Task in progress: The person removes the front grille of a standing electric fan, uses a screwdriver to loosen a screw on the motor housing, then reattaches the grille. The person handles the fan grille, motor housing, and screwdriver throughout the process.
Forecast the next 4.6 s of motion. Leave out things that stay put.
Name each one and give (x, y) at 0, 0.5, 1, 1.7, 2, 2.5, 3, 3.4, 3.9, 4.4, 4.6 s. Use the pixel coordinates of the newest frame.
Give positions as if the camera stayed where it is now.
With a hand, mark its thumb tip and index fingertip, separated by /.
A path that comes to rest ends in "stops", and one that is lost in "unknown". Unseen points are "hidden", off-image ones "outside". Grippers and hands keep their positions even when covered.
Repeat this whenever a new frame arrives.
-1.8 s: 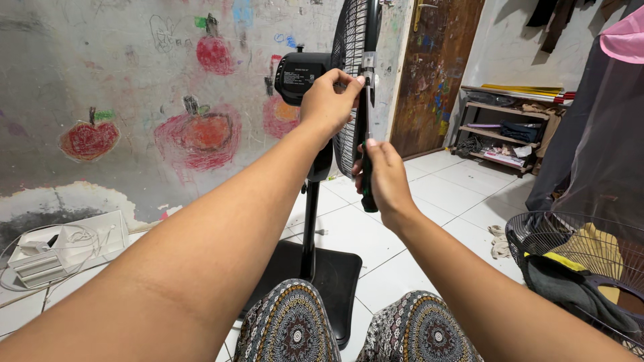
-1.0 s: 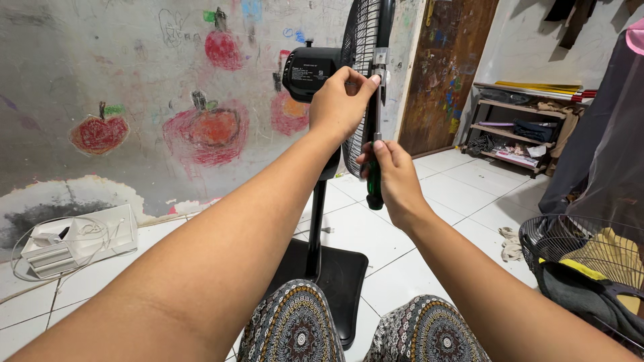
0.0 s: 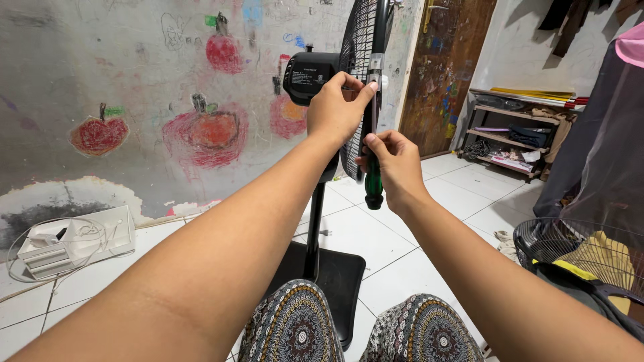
green-handled screwdriver: (373, 151) (370, 147) (369, 147) (368, 150) (369, 150) (367, 146) (360, 142) (366, 144) stops
black standing electric fan: (329, 165) (311, 144) (311, 144) (310, 148) (309, 147) (309, 146) (309, 150) stops
left hand: (377, 87)/(359, 93) (381, 114)/(366, 113) (374, 115)/(366, 115) (373, 111)/(370, 116) (375, 109)/(370, 115) (369, 99)/(374, 106) (368, 113)/(364, 114) (372, 116)/(371, 119) (373, 118)/(368, 111) (378, 133)/(363, 123) (377, 130)/(371, 124)
right hand: (369, 136)/(368, 145) (368, 128)/(366, 140) (376, 158)/(355, 165) (371, 159)/(359, 165) (369, 160)/(364, 164) (369, 152)/(358, 155) (362, 147)/(357, 149) (360, 161)/(360, 168) (369, 153)/(360, 161) (376, 158)/(359, 165) (374, 162)/(364, 168)

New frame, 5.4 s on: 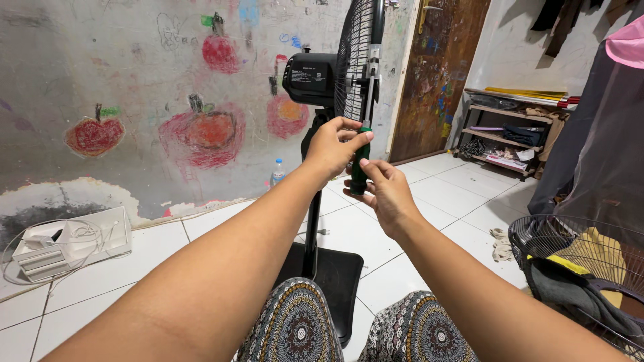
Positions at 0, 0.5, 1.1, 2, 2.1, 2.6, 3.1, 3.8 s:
green-handled screwdriver: (364, 138) (379, 139) (392, 153) (532, 297) (547, 322) outside outside hidden
left hand: (371, 137)/(360, 130) (383, 140)/(376, 127) (366, 105)/(362, 99) (511, 282)/(507, 287) (530, 311)/(525, 315) (548, 358)/(536, 356) (508, 235)/(508, 241) (371, 99)/(359, 39)
right hand: (366, 160)/(360, 166) (370, 164)/(380, 157) (384, 175)/(389, 174) (532, 318)/(536, 310) (552, 345)/(556, 334) outside (515, 292)/(535, 307) (445, 141)/(449, 140)

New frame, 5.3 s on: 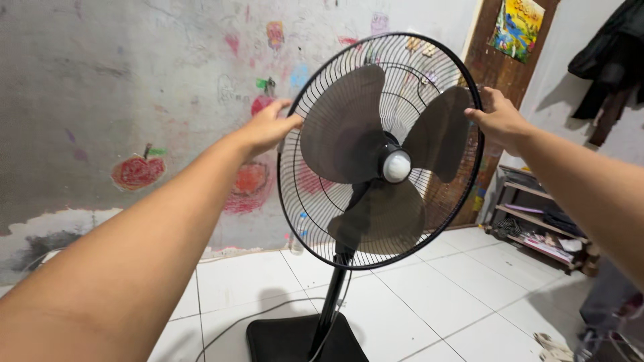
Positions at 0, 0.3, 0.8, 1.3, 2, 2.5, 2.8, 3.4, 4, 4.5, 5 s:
left hand: (299, 123)/(293, 105) (317, 73)/(318, 61) (300, 76)/(307, 62) (344, 40)/(338, 39) (370, 23)/(359, 28) (388, 32)/(379, 29) (392, 33)/(382, 29) (393, 33)/(381, 30) (405, 29)/(395, 35) (408, 27)/(396, 37) (373, 32)/(374, 27)
right hand: (466, 113)/(484, 92) (461, 111)/(474, 93) (468, 82)/(462, 80) (470, 59)/(470, 72) (459, 41)/(454, 53) (434, 38)/(437, 50) (429, 37)/(437, 51) (427, 39)/(440, 46) (406, 39)/(404, 50) (404, 38)/(413, 56) (416, 48)/(415, 57)

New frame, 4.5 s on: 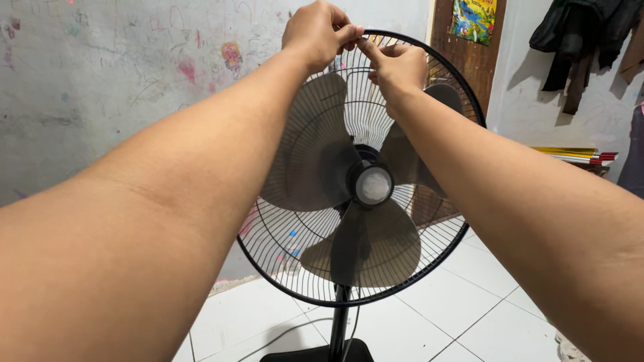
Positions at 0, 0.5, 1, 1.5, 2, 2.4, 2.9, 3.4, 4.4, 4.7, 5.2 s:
black fan grille rim ring: (359, 169) (346, 163) (361, 156) (367, 153) (370, 157) (370, 154) (362, 156) (364, 158) (364, 154) (365, 158) (362, 143)
left hand: (361, 27)/(350, 40) (325, 37)/(325, 31) (237, 143)/(238, 142) (232, 175)/(217, 151) (237, 204)/(227, 187) (238, 209)/(232, 192) (273, 271)/(266, 259) (290, 278)/(276, 262) (292, 281)/(282, 274) (295, 286)/(279, 281) (271, 261)/(275, 271)
right hand: (359, 40)/(373, 58) (375, 49)/(376, 59) (475, 147)/(471, 158) (478, 161)/(479, 163) (475, 180)/(489, 173) (480, 188)/(501, 175) (463, 239)/(467, 231) (449, 273)/(455, 262) (438, 275)/(447, 269) (439, 282)/(442, 287) (484, 209)/(493, 206)

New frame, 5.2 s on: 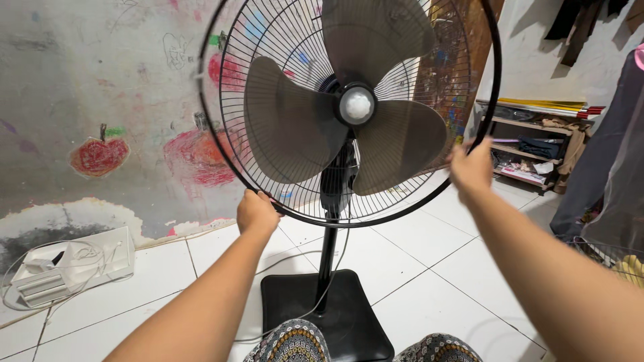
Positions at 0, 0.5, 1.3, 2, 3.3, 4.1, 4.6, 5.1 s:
black fan grille rim ring: (350, 78) (359, 71) (351, 71) (352, 101) (349, 101) (353, 97) (349, 90) (344, 94)
left hand: (262, 190)/(266, 199) (253, 178)/(253, 179) (224, 47)/(203, 20) (235, 8)/outside (244, 13)/outside (245, 7)/(245, 1) (243, 2)/outside (240, 7)/(241, 0)
right hand: (459, 147)/(467, 144) (492, 35)/(486, 35) outside/(457, 4) outside/(455, 0) (456, 9)/(454, 15) (466, 19)/(467, 22) (465, 28)/(469, 27) (463, 16)/(466, 14)

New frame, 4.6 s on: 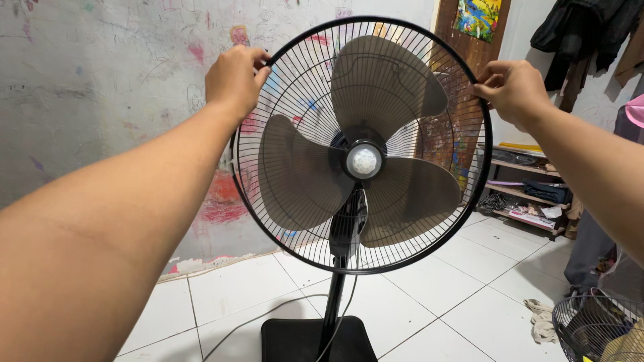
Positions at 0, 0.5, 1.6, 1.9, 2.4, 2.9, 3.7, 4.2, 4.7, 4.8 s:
left hand: (267, 73)/(267, 64) (263, 76)/(264, 70) (247, 115)/(248, 94) (241, 160)/(237, 148) (246, 178)/(232, 165) (244, 201)/(223, 174) (236, 183)/(221, 153) (239, 119)/(230, 107) (295, 54)/(303, 41) (297, 48)/(303, 45)
right hand: (474, 90)/(477, 89) (471, 80)/(474, 78) (480, 115)/(478, 94) (487, 151)/(486, 139) (485, 172)/(484, 165) (477, 199)/(476, 184) (473, 134)/(476, 118) (454, 63)/(444, 58) (460, 69)/(450, 67) (457, 69)/(454, 65)

